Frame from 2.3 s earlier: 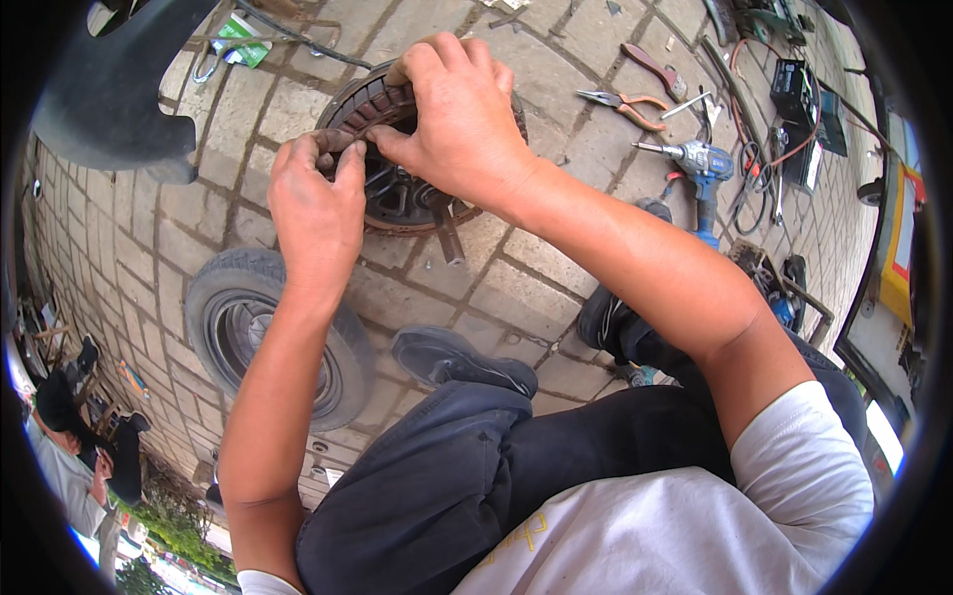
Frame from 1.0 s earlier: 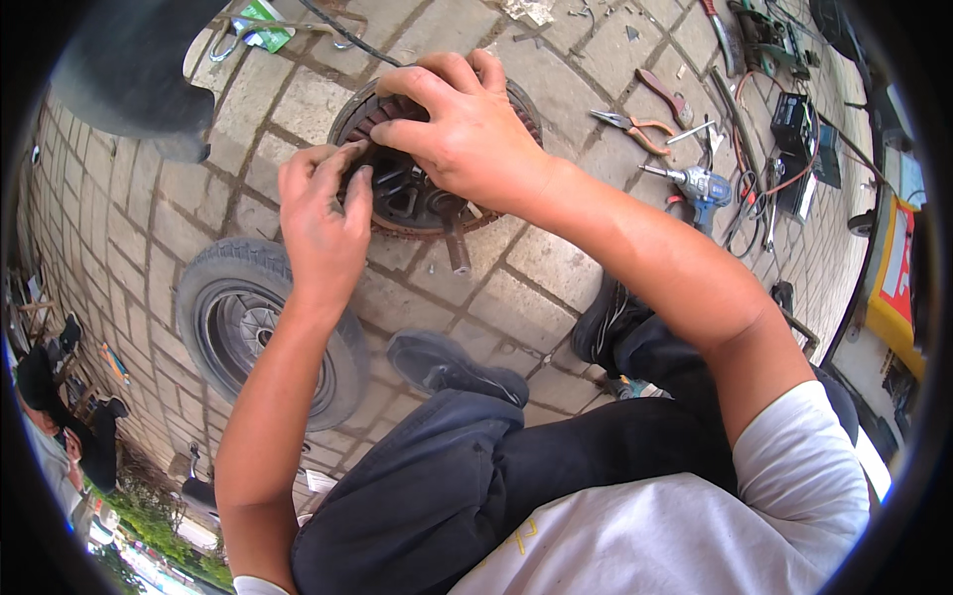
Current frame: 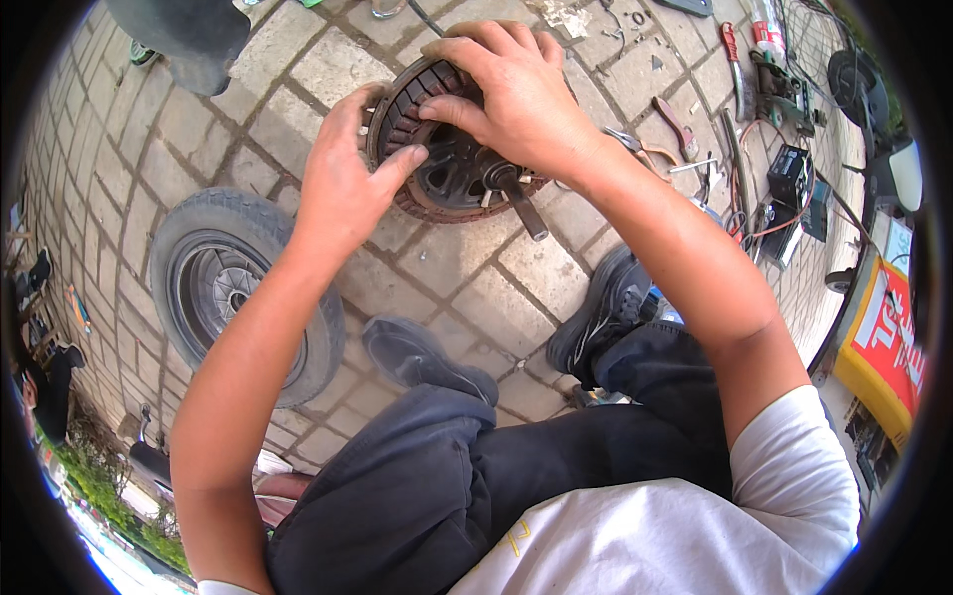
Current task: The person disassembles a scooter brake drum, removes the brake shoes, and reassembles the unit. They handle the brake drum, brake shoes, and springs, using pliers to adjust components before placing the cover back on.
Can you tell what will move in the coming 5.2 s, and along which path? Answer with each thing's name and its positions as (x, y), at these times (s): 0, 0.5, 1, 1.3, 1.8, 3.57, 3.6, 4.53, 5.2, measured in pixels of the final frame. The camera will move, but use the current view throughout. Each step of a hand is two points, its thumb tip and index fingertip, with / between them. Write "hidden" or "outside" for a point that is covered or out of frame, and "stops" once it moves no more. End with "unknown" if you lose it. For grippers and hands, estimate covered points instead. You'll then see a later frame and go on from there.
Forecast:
round hub motor with axle (brake drum): (459, 141) (467, 139) (472, 140) (477, 135) (477, 128) (513, 135) (509, 134) (428, 168) (534, 174)
left hand: (413, 151)/(368, 89) (425, 188)/(387, 130) (424, 174)/(389, 127) (423, 176)/(389, 122) (427, 176)/(392, 119) (369, 67)/(415, 98) (365, 64)/(412, 95) (249, 149)/(338, 135) (496, 264)/(447, 145)
right hand: (434, 106)/(436, 50) (441, 103)/(445, 45) (443, 100)/(448, 42) (447, 90)/(465, 25) (655, 161)/(653, 115) (595, 82)/(557, 93) (597, 82)/(558, 93) (655, 71)/(545, 124) (597, 92)/(540, 94)

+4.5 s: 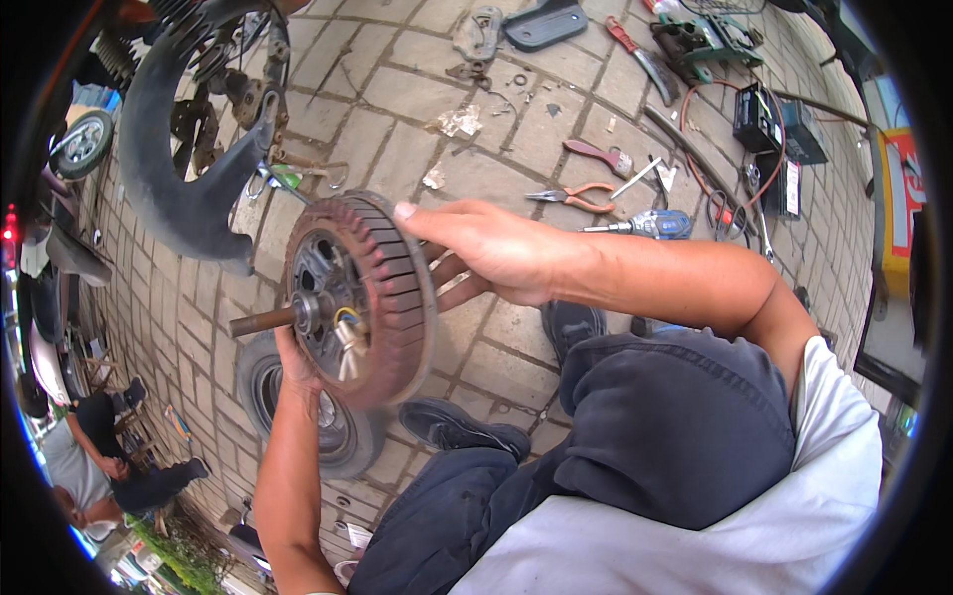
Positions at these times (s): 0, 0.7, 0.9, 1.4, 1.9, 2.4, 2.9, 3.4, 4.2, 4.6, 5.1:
round hub motor with axle (brake drum): (357, 297) (439, 273) (444, 273) (435, 281) (424, 273) (424, 245) (420, 242) (409, 254) (389, 248) (396, 219) (363, 204)
left hand: (276, 305)/(329, 283) (380, 343)/(361, 282) (389, 348)/(362, 288) (397, 361)/(360, 289) (392, 325)/(362, 281) (399, 317)/(348, 271) (380, 305)/(359, 244) (377, 313)/(344, 263) (332, 285)/(341, 272) (318, 240)/(345, 240) (261, 225)/(304, 215)
right hand: (395, 207)/(383, 259) (491, 178)/(454, 201) (486, 178)/(445, 208) (480, 182)/(426, 219) (487, 178)/(457, 205) (485, 149)/(453, 184) (455, 144)/(428, 190) (416, 201)/(436, 214) (414, 199)/(427, 183) (408, 156)/(428, 153) (369, 118)/(408, 135)

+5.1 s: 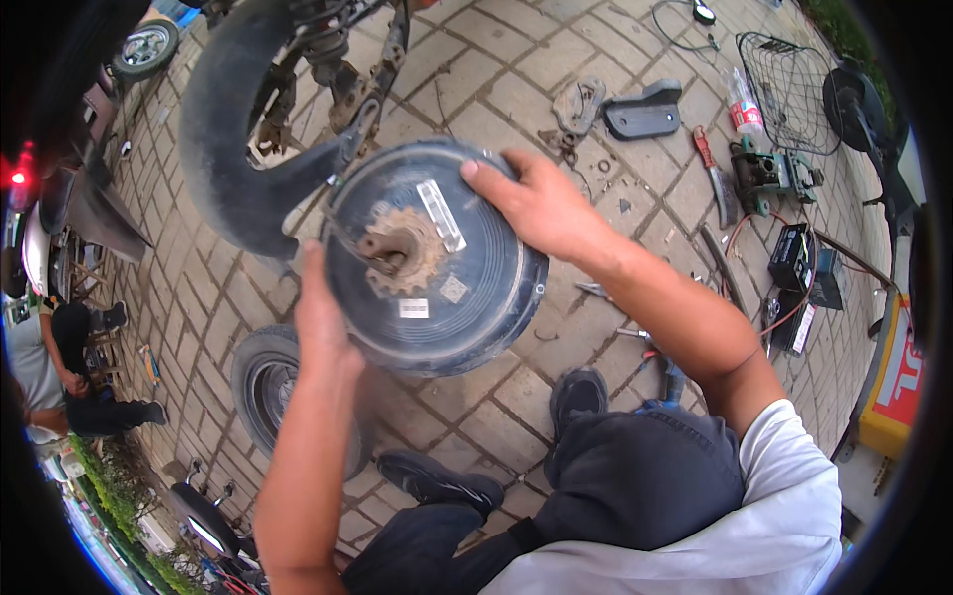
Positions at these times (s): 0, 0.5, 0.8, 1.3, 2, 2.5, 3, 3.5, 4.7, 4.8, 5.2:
round hub motor with axle (brake drum): (429, 256) (454, 267) (430, 267) (443, 269) (453, 239) (447, 242) (444, 229) (451, 234) (467, 268) (472, 258) (466, 232)
left hand: (316, 241)/(359, 240) (365, 257)/(391, 267) (317, 260)/(359, 257) (356, 263)/(384, 263) (365, 244)/(396, 242) (346, 249)/(379, 247) (322, 244)/(367, 231) (364, 242)/(401, 237) (373, 274)/(411, 281) (380, 255)/(413, 266) (373, 225)/(405, 244)
right hand: (467, 175)/(490, 197) (478, 203)/(494, 214) (467, 189)/(490, 210) (479, 208)/(493, 224) (485, 178)/(496, 196) (488, 164)/(498, 185) (497, 153)/(497, 186) (499, 173)/(495, 199) (511, 219)/(502, 246) (517, 211)/(506, 240) (514, 191)/(506, 227)

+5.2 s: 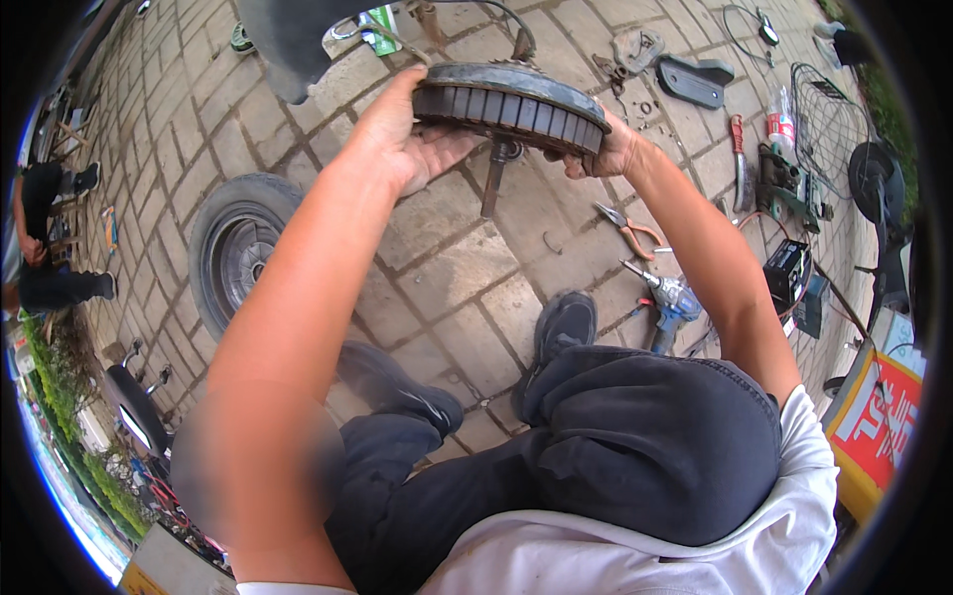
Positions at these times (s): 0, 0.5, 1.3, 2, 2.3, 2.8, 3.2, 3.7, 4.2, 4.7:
round hub motor with axle (brake drum): (509, 109) (508, 108) (493, 225) (467, 208) (468, 185) (467, 168) (465, 162) (459, 153) (426, 149) (424, 139)
left hand: (427, 60)/(446, 97) (419, 69)/(439, 103) (399, 206)/(433, 233) (391, 232)/(352, 189) (401, 228)/(390, 157) (407, 214)/(385, 152) (399, 205)/(374, 148) (398, 181)/(371, 115) (371, 149)/(336, 100) (355, 135)/(321, 108)
right hand: (561, 94)/(545, 123) (562, 91)/(548, 122) (545, 181)/(525, 204) (519, 169)/(512, 196) (546, 146)/(524, 179) (541, 197)/(537, 142) (531, 201)/(534, 134) (521, 196)/(523, 136) (488, 208)/(485, 149) (481, 190)/(477, 120)

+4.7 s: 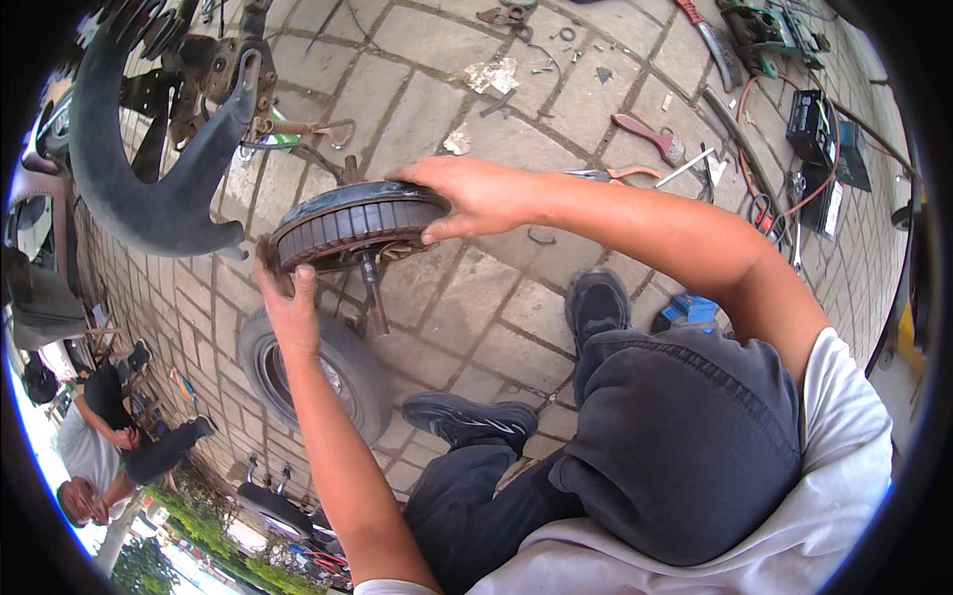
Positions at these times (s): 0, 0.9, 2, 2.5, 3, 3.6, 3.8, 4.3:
round hub motor with axle (brake drum): (357, 225) (351, 219) (355, 262) (359, 265) (362, 264) (359, 260) (352, 256) (347, 244)
left hand: (300, 262)/(267, 242) (368, 271)/(353, 291) (369, 295)/(363, 304) (369, 300)/(366, 306) (366, 301)/(366, 309) (361, 292)/(365, 305) (357, 285)/(365, 303) (347, 276)/(358, 301)
right hand: (433, 243)/(391, 178) (421, 261)/(384, 190) (436, 278)/(413, 224) (368, 183)/(377, 184) (357, 189)/(361, 208) (357, 193)/(363, 206) (358, 210)/(363, 219) (356, 202)/(356, 214)

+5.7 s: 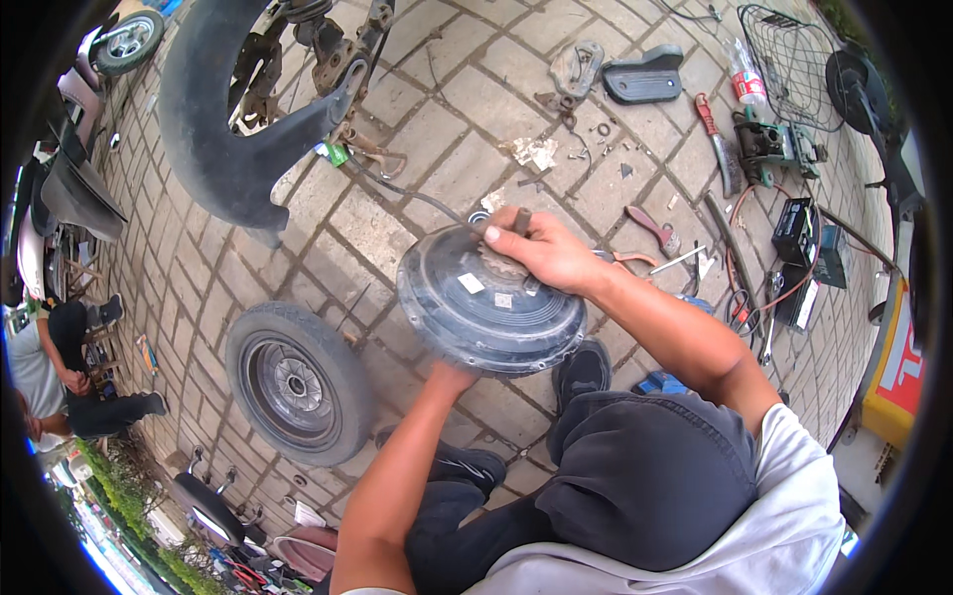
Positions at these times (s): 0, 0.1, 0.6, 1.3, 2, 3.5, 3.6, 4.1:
round hub motor with axle (brake drum): (490, 297) (502, 275) (483, 288) (462, 290) (439, 280) (443, 299) (432, 307) (473, 283)
black motor cable: (405, 190) (405, 190) (405, 190) (350, 231) (337, 181) (332, 164) (318, 197) (328, 245)
left hand: (497, 340)/(492, 309) (523, 319)/(522, 291) (463, 331)/(455, 313) (354, 228)/(364, 224) (351, 181)/(362, 198) (330, 177)/(308, 181) (328, 206)/(308, 214) (324, 238)/(345, 238)
right hand: (485, 230)/(478, 242) (492, 202)/(496, 219) (467, 266)/(462, 261) (449, 286)/(441, 266) (400, 278)/(402, 270) (396, 339)/(394, 321) (396, 346)/(389, 327) (451, 281)/(453, 275)

